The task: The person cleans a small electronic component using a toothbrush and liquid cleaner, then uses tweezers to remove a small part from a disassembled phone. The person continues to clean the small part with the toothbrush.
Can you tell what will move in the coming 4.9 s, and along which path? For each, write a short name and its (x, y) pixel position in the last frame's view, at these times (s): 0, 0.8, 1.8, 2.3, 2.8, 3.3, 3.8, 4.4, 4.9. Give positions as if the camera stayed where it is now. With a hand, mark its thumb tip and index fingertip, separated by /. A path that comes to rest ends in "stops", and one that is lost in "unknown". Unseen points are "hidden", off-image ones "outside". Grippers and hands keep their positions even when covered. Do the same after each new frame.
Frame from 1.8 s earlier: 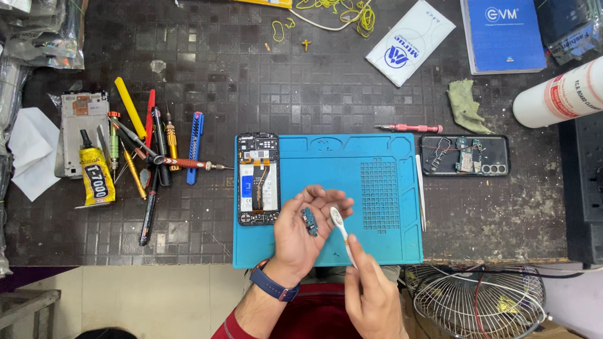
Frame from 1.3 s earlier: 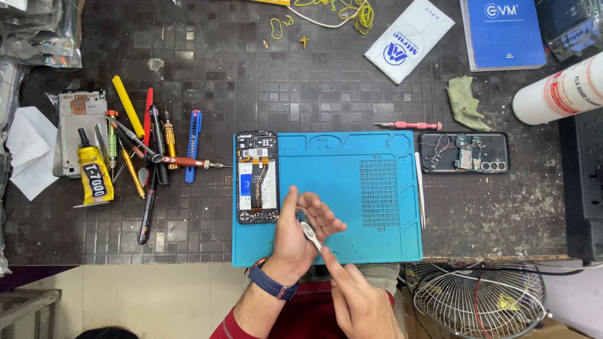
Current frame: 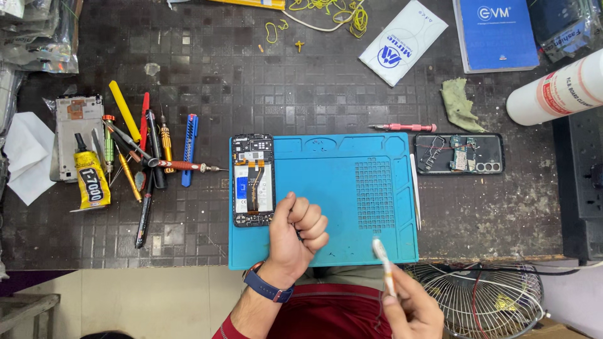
orange and white toothbrush: (389, 281) (374, 190) (378, 191) (378, 191) (378, 191) (378, 191) (370, 195) (532, 191) (516, 187)
small teal circuit board: hidden hidden (326, 230) (388, 218) (453, 160) (446, 159) stops
disassembled phone with exposed battery: (253, 180) (253, 180) (253, 180) (253, 180) (253, 180) (253, 180) (251, 179) (258, 180) (271, 193)
left hand: (293, 192)/(289, 223) (295, 199)/(288, 228) (302, 214)/(346, 207) (293, 208)/(342, 205) (292, 205)/(329, 211) (330, 235)/(335, 213) (283, 204)/(227, 174) (278, 199)/(226, 167) (281, 219)/(247, 169)
right hand: (388, 293)/(393, 263) (372, 228)/(380, 199) (322, 246)/(333, 224) (388, 220)/(395, 215) (452, 168)/(458, 171) (389, 215)/(403, 208) (373, 227)/(385, 224) (505, 225)/(511, 231) (502, 216)/(508, 220)

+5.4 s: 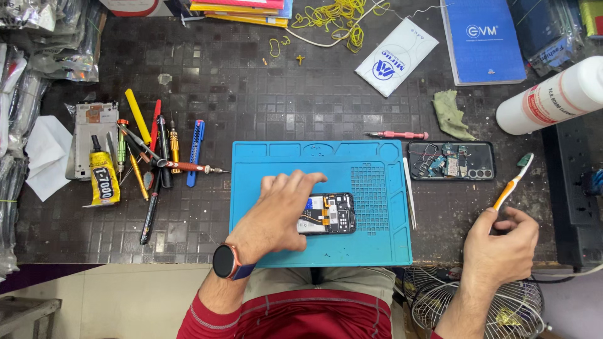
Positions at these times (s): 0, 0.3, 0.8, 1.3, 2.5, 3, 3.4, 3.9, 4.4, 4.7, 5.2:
orange and white toothbrush: (504, 196) (513, 202) (519, 201) stops
metal tweezers: (410, 193) (410, 193) (416, 190) (422, 190) (412, 192) (414, 197) (462, 222) (443, 228) (395, 247) (383, 245) (382, 247)
left hand: (295, 240)/(320, 180) (298, 240)/(316, 183) (322, 175)/(333, 163) (325, 150)/(329, 150) (345, 207)/(354, 195) (343, 210)/(355, 195) (343, 211)/(355, 194) (340, 210)/(352, 194) (337, 212)/(349, 202) stops
right hand: (494, 217)/(507, 220) (452, 222)/(458, 223) (419, 214)/(427, 199) (431, 213)/(431, 201) (413, 207)/(421, 198) (422, 208)/(425, 205) (450, 226)/(459, 226) (440, 232)/(444, 225) (386, 238)/(403, 238) (373, 237)/(394, 239) (371, 239)/(390, 237)

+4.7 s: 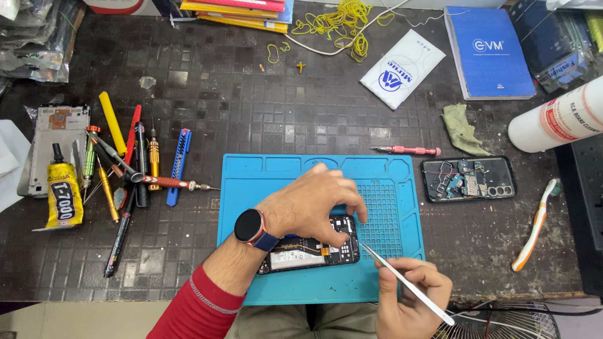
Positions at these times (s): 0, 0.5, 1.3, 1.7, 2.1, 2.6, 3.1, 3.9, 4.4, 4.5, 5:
metal tweezers: (407, 283) (404, 285) (383, 304) (382, 305) (380, 305) (379, 302) (385, 302) (424, 256) (422, 254) (422, 255) (427, 260)
left hand: (340, 241)/(358, 224) (340, 241)/(358, 222) (339, 244)/(357, 223) (339, 243)/(355, 228) (340, 242)/(354, 233) (341, 243)/(355, 233) (340, 242)/(354, 233) (347, 248)/(359, 225) (356, 246)/(360, 233) (358, 243)/(362, 233) (357, 233)/(359, 227)
right hand: (386, 268)/(410, 271) (382, 269)/(404, 268) (363, 277)/(373, 279) (360, 276)/(373, 278) (358, 278)/(372, 282) (358, 276)/(372, 281) (360, 278)/(376, 279) (403, 240)/(408, 246) (402, 238)/(409, 245) (402, 238)/(409, 245) (409, 244)/(422, 245)

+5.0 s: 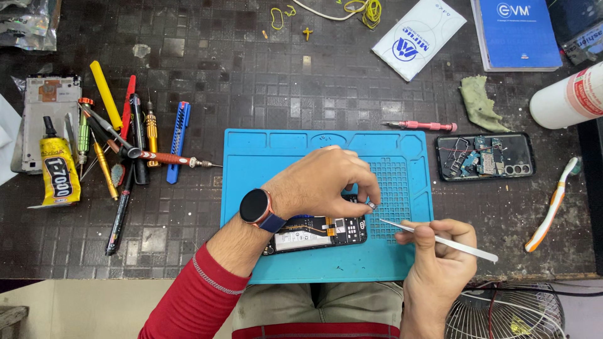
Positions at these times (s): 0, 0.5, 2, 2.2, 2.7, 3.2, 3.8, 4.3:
metal tweezers: (439, 239) (432, 246) (413, 259) (413, 260) (402, 275) (386, 279) (393, 275) (460, 249)
right hand: (421, 223)/(434, 224) (407, 232)/(433, 225) (385, 242)/(409, 244) (384, 242)/(406, 243) (376, 251)/(394, 258) (364, 252)/(381, 264) (370, 253)/(391, 263) (447, 232)/(455, 246)

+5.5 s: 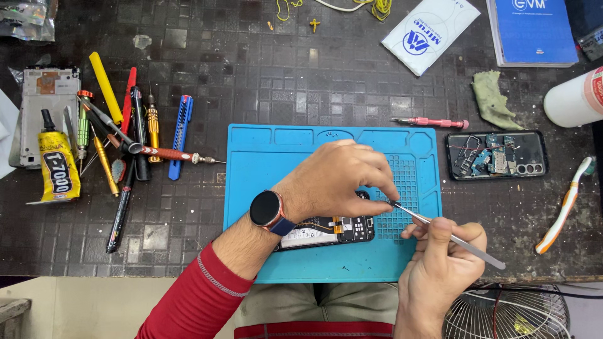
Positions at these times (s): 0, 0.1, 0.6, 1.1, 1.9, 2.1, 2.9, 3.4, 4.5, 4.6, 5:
metal tweezers: (449, 236) (450, 236) (451, 237) (458, 240) (403, 205) stops
tiny black phone part: (392, 202) (392, 202) (393, 203) (392, 202) (382, 165) (385, 160) (385, 158) (391, 160) (422, 155) (421, 152) (417, 155)
left hand: (388, 213)/(388, 202) (389, 213)/(389, 202) (390, 211)/(389, 205) (386, 209)/(386, 203) (376, 169)/(378, 162) (379, 169)/(378, 158) (388, 165)/(386, 153) (390, 168)/(389, 154) (398, 191)/(397, 171) (398, 190)/(396, 170) (396, 182)/(392, 164)
right hand: (441, 216)/(449, 229) (441, 216)/(448, 228) (442, 217)/(449, 228) (459, 220)/(454, 229) (402, 152)/(410, 131) (406, 153)/(400, 126) (394, 160)/(391, 153) (398, 163)/(387, 155) (425, 158)/(430, 149) (425, 157)/(429, 146) (422, 160)/(421, 148)

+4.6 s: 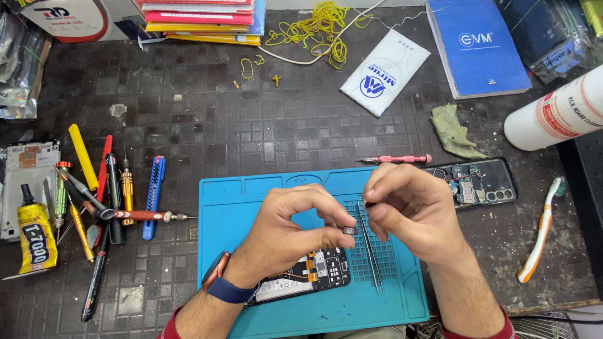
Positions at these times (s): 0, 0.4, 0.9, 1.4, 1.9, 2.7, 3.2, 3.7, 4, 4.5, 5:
tiny black phone part: (368, 205) (366, 208) (361, 218) (352, 225) (350, 227) (348, 230) (348, 236) (348, 239) (347, 236) (348, 244) (347, 245)
left hand: (350, 246)/(346, 226) (348, 238)/(342, 220) (348, 236)/(342, 219) (348, 236)/(344, 218) (347, 240)/(345, 220) (344, 240)/(346, 224) (340, 242)/(345, 230) (340, 245)/(346, 233) (341, 243)/(345, 231) (341, 251)/(343, 239) (340, 252)/(341, 240)
right hand: (373, 209)/(375, 199) (371, 212)/(369, 200) (365, 230)/(368, 212) (356, 237)/(363, 222) (351, 240)/(364, 226) (352, 247)/(349, 219) (347, 251)/(352, 228) (347, 254)/(354, 232) (347, 253)/(355, 232) (350, 257)/(357, 241) (349, 258)/(358, 238)

